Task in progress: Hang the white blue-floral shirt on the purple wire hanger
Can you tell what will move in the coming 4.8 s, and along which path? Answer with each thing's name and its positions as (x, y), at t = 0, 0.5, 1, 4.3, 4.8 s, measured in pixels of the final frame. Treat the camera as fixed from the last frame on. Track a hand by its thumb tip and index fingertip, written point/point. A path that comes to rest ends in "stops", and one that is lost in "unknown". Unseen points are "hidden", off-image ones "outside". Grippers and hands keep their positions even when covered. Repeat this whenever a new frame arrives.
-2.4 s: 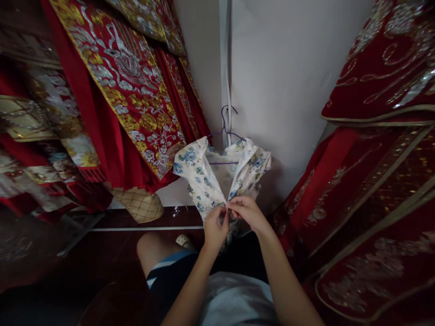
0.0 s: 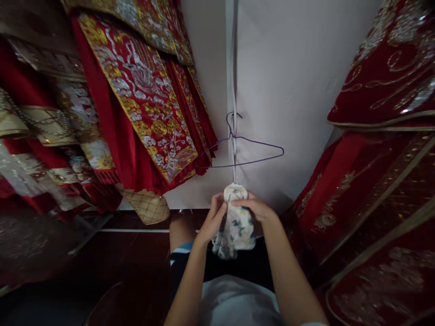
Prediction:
white blue-floral shirt: (235, 225) (224, 207) (227, 200) (219, 218) (195, 229)
left hand: (227, 205)/(228, 200) (202, 214)/(199, 217) (202, 171)/(202, 175) unknown
right hand: (232, 203)/(229, 196) (237, 169)/(235, 167) (243, 165)/(249, 173) (210, 263)/(198, 248) (256, 208)/(254, 212)

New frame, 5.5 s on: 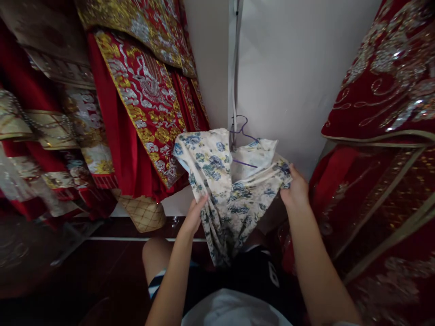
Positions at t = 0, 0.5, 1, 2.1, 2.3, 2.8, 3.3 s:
white blue-floral shirt: (228, 192) (233, 199) (227, 198) (238, 193) (238, 193) (237, 198) (236, 199)
left hand: (205, 194)/(210, 190) (224, 221)/(221, 213) (213, 217)/(197, 207) (240, 155)/(240, 157) (241, 148)/(240, 150) (238, 164)/(238, 165) (236, 173)/(235, 177)
right hand: (288, 164)/(286, 165) (272, 198)/(276, 197) (242, 212)/(244, 222) (237, 222)/(245, 226) (239, 223)/(245, 228) (240, 162)/(236, 161) (241, 160)/(239, 163)

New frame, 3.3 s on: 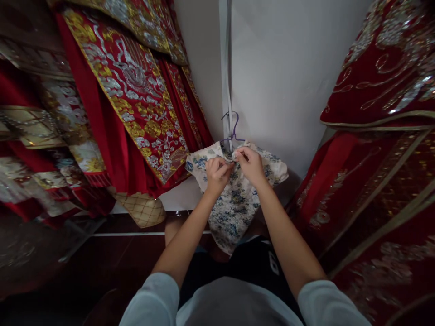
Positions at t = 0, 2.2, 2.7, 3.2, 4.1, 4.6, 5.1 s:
white blue-floral shirt: (233, 192) (217, 251) (223, 243) (227, 245) (220, 194) (223, 193) (223, 199)
left hand: (233, 166)/(232, 170) (222, 206)/(226, 227) (229, 211)/(229, 216) (225, 216)/(223, 215) (181, 161)/(186, 161) (195, 162)/(198, 160) (193, 151)/(197, 154)
right hand: (237, 152)/(235, 155) (211, 238)/(213, 236) (232, 220)/(227, 206) (245, 230)/(236, 233) (243, 168)/(241, 157) (252, 170)/(253, 174) (252, 174)/(252, 177)

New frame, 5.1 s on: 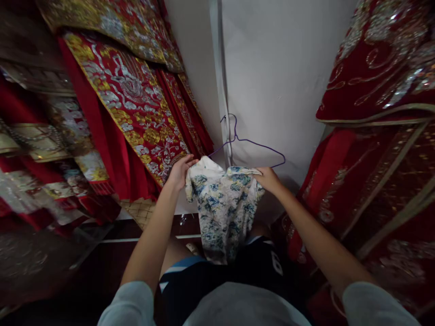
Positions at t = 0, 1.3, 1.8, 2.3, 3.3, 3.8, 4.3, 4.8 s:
white blue-floral shirt: (224, 201) (240, 190) (235, 192) (236, 191) hidden hidden (226, 196) (225, 197)
purple wire hanger: (236, 150) (229, 145) (228, 145) (231, 147) hidden hidden (221, 153) (221, 153)
left hand: (192, 155)/(196, 157) (210, 148)/(211, 153) (209, 148)/(211, 151) (196, 160)/(197, 163) unknown
right hand: (253, 175)/(252, 178) (278, 155)/(273, 159) unknown

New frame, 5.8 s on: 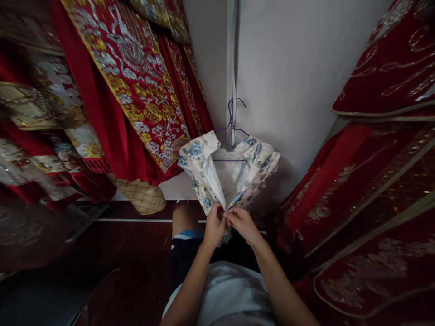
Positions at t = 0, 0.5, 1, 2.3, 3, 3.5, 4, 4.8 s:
white blue-floral shirt: (228, 181) (225, 177) (226, 179) (231, 190) (232, 223) (223, 194) (226, 193) (235, 184)
left hand: (227, 214)/(225, 207) (225, 210)/(222, 215) (224, 185)/(225, 179) (197, 182)/(196, 187) (224, 208)/(230, 211) (191, 200)/(181, 210) (199, 173)/(193, 186) (210, 137)/(201, 149)
right hand: (226, 212)/(228, 218) (235, 165)/(236, 170) (237, 147)/(236, 150) (246, 192)/(245, 198) (228, 211)/(226, 206) (232, 155)/(236, 157) (245, 158)/(251, 165) (276, 154)/(291, 133)

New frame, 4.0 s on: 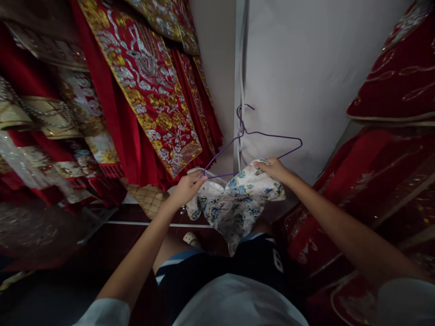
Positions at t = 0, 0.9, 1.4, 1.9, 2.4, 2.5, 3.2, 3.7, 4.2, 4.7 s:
white blue-floral shirt: (235, 199) (245, 190) (250, 181) (242, 187) (246, 173) (244, 179) (220, 212) (234, 187) (235, 190) (239, 181)
purple wire hanger: (244, 145) (241, 140) (241, 135) (240, 139) (232, 124) (218, 131) (233, 138) (241, 141) (246, 144) (246, 144)
left hand: (208, 179)/(202, 191) (219, 144)/(210, 155) (214, 133)/(206, 145) (209, 135)/(206, 147) (215, 135)/(211, 139) (213, 138)/(208, 148) unknown
right hand: (254, 164)/(259, 171) (286, 160)/(301, 139) (291, 143)/(285, 150) (295, 151)/(275, 154) (311, 109)/(295, 115) (288, 138)/(275, 135) (293, 169)/(287, 175) (288, 152)/(286, 157) (241, 208)/(242, 219) (246, 217)/(242, 222)

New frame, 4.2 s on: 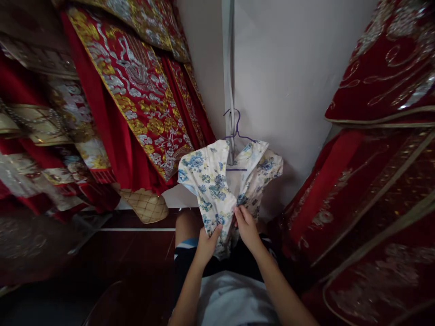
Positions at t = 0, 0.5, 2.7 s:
white blue-floral shirt: (228, 190) (231, 181) (237, 197)
left hand: (223, 224)/(223, 219) (233, 225)/(226, 213) (199, 189)/(201, 191)
right hand: (233, 208)/(234, 219) (237, 216)/(234, 221) (253, 193)/(253, 200)

